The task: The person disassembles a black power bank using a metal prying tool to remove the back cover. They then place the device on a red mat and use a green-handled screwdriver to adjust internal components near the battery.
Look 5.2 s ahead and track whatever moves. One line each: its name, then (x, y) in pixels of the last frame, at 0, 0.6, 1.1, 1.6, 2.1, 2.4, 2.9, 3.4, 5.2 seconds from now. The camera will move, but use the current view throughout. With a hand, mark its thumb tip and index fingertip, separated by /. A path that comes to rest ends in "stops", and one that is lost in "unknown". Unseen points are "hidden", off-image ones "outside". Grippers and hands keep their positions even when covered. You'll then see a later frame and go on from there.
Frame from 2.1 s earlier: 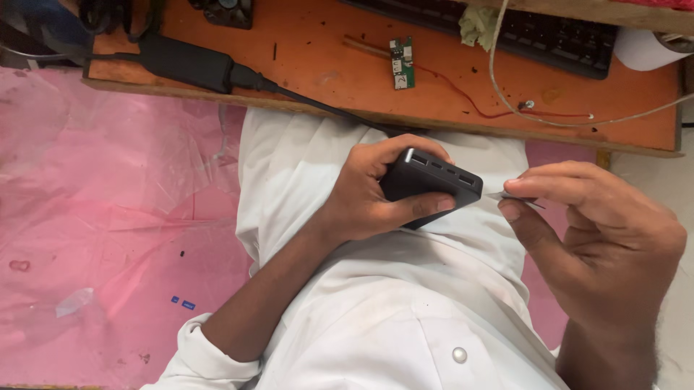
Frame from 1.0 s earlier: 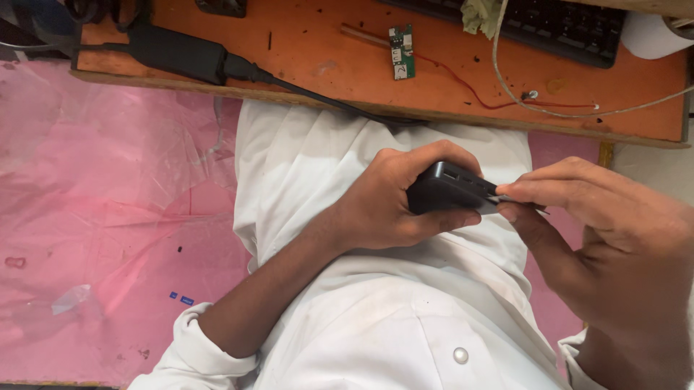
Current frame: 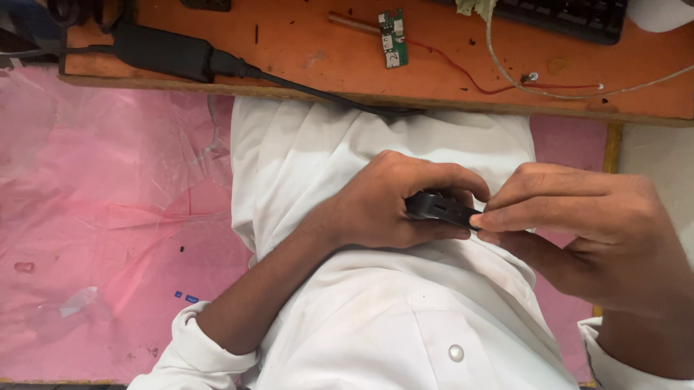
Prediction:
black power bank: (442, 209) (440, 186) (440, 184) (452, 182) (452, 178) (446, 180) (448, 180) (455, 177) (412, 133)
small flat metal blade: (479, 229) (482, 200) (472, 194) (470, 182) (469, 175) (474, 177) (472, 180) (484, 172) outside
left hand: (463, 241)/(482, 196) (462, 221)/(484, 187) (468, 220)/(489, 172) (477, 221)/(502, 168) (478, 223)/(494, 177) (454, 241)/(461, 208) (452, 245)/(452, 213) (459, 220)/(468, 198) (389, 60)/(453, 93)
right hand: (490, 241)/(487, 221) (490, 202)/(493, 189) (473, 195)/(481, 184) (468, 183)/(477, 173) (466, 176)/(474, 164) (473, 189)/(476, 168) (473, 193)/(470, 170) (490, 185)/(480, 160) outside

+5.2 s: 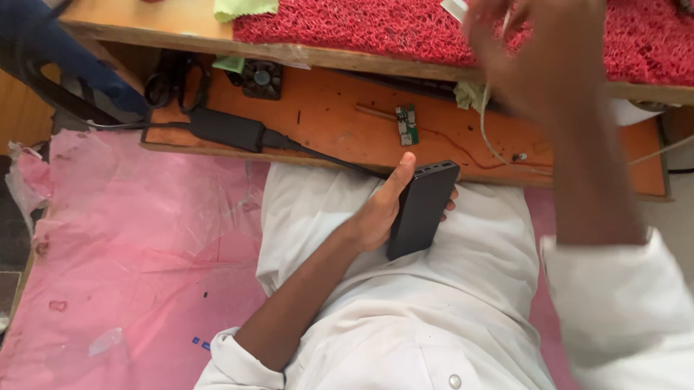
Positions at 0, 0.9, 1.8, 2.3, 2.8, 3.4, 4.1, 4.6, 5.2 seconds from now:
black power bank: (422, 209) (415, 226) (413, 225) (434, 231) (419, 233) (408, 241) (428, 234) (413, 215) (411, 229)
left hand: (404, 156)/(453, 178) (411, 192)/(424, 195) (407, 185)/(442, 189) (426, 215)/(469, 204) (423, 189)/(448, 205) (414, 201)/(425, 213) (446, 229)/(471, 205) (397, 174)/(436, 160) (402, 180)/(435, 174)
right hand: (463, 28)/(469, 30) (400, 230)/(416, 197) (422, 224)/(435, 186) (426, 280)/(450, 238) (407, 242)/(419, 192) (393, 242)/(394, 195) (427, 245)/(453, 187) (502, 124)/(515, 89) outside

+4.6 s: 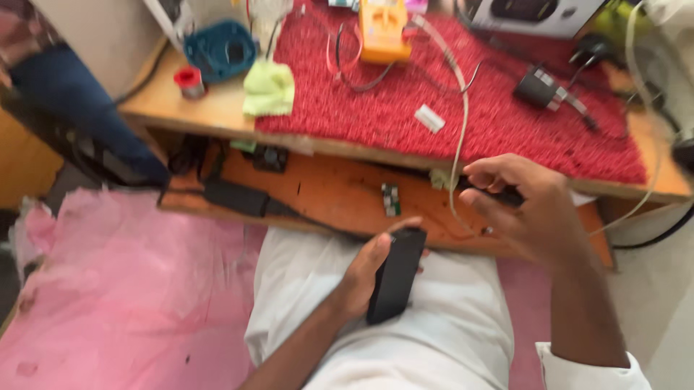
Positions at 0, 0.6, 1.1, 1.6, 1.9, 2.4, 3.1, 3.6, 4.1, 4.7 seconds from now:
black power bank: (397, 274) (395, 287) (397, 288) (404, 289) (417, 298) (423, 299) (424, 294) (410, 300) (410, 300) (416, 306)
long metal tweezers: hidden hidden hidden hidden (477, 275) (446, 298) (444, 286) (442, 283) (447, 280) (463, 289)
left hand: (383, 237)/(416, 226) (386, 242)/(416, 238) (392, 266)/(426, 238) (401, 278)/(436, 248) (408, 316)/(447, 272) (413, 314)/(450, 277) (427, 294)/(452, 266) (425, 278)/(456, 263) (425, 271)/(453, 264) (439, 276)/(465, 277)
right hand: (466, 200)/(474, 173) (569, 114)/(569, 105) (530, 86)/(532, 85) (567, 124)/(560, 106) (496, 289)/(480, 267) (454, 304)/(453, 290) (438, 294)/(451, 281) (451, 289)/(447, 278) (472, 279)/(443, 264) (492, 285)/(462, 274)

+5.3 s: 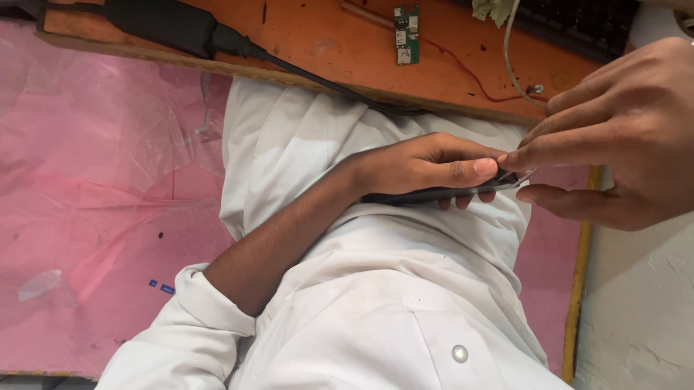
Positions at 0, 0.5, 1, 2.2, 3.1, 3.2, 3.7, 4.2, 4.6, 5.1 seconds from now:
black power bank: (442, 192) (450, 199) (442, 217) (443, 233) (443, 232) (443, 233) (448, 235) (448, 231) (445, 222) (469, 216)
long metal tweezers: (525, 178) (550, 179) (543, 207) (554, 239) (521, 241) (522, 242) (526, 247) (525, 229) (525, 223) (515, 240)
left hand: (489, 168)/(525, 174) (512, 166)/(524, 203) (517, 192)/(503, 233) (513, 226)/(520, 246) (506, 232)/(519, 241) (506, 232)/(519, 241) (512, 234)/(522, 244) (513, 212)/(503, 249) (509, 205)/(514, 234) (495, 230)/(518, 220)
right hand: (535, 195)/(514, 166) (557, 195)/(534, 173) (550, 218)/(547, 201) (558, 249)/(571, 234) (529, 257)/(546, 246) (531, 262)/(542, 248) (527, 260)/(542, 245) (537, 236)/(539, 220) (530, 231)/(539, 218) (521, 262)/(530, 246)

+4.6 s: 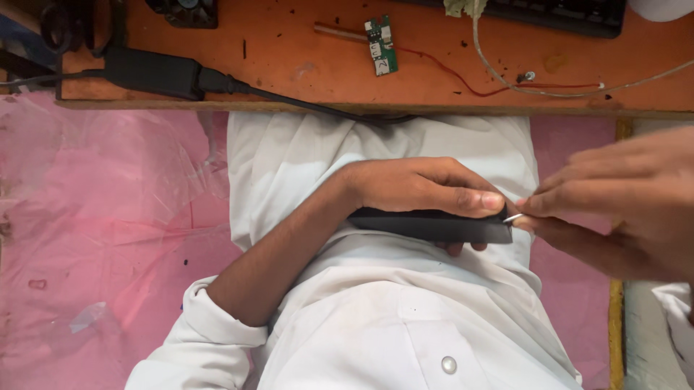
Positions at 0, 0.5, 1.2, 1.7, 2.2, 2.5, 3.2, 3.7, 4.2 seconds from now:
black power bank: (433, 225) (454, 217) (403, 223) (438, 235) (431, 236) (431, 213) (416, 208) (404, 198) (402, 215)
long metal tweezers: (515, 218) (509, 236) (651, 48) (556, 161) (494, 234) (486, 209) (466, 191) (451, 195) (450, 206)
left hand: (491, 202)/(508, 230) (478, 231)/(508, 216) (440, 196)/(463, 217) (429, 261)/(470, 219) (411, 267)/(457, 214) (418, 237)/(455, 183) (415, 231)/(445, 181) (381, 210)/(424, 181) (389, 232)/(429, 182)
right hand: (521, 226)/(529, 212) (516, 259)/(525, 241) (482, 220)/(491, 221) (509, 264)/(493, 243) (516, 259)/(515, 232) (499, 231)/(506, 213) (496, 214)/(482, 183) (475, 203)/(457, 185) (473, 219)/(463, 204)

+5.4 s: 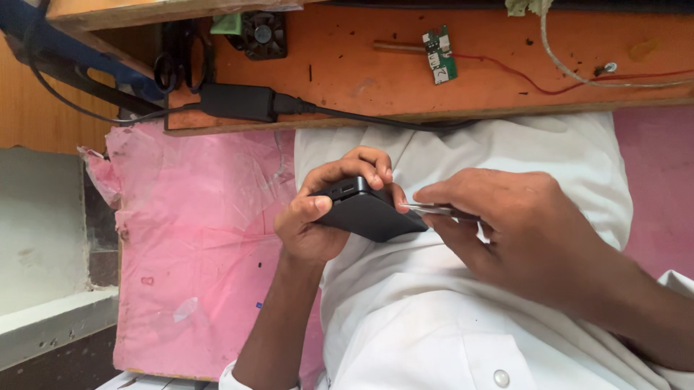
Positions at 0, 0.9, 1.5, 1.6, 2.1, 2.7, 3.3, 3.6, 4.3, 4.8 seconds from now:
black power bank: (364, 211) (378, 213) (388, 215) (387, 216) (392, 215) (400, 220) (398, 208) (406, 208) (419, 203) (450, 196)
long metal tweezers: (436, 209) (415, 204) (441, 209) (439, 209) (464, 212) (470, 225) (449, 207) (455, 203) (466, 189) (655, 201)
left hand: (319, 203)/(374, 190) (348, 211)/(397, 141) (372, 219)/(417, 164) (372, 219)/(416, 173) (376, 210)/(422, 165) (393, 232)/(443, 208) (350, 194)/(425, 194) (362, 201)/(441, 188) (387, 195)/(455, 176) (435, 200)/(478, 181)
right hand: (429, 224)/(422, 206) (446, 234)/(423, 200) (456, 229)/(455, 212) (453, 228)/(455, 212) (447, 217)/(445, 205) (469, 240)/(466, 222) (459, 213)/(459, 200) (466, 209)/(462, 194) (480, 198)/(468, 187) (502, 205)/(496, 188)

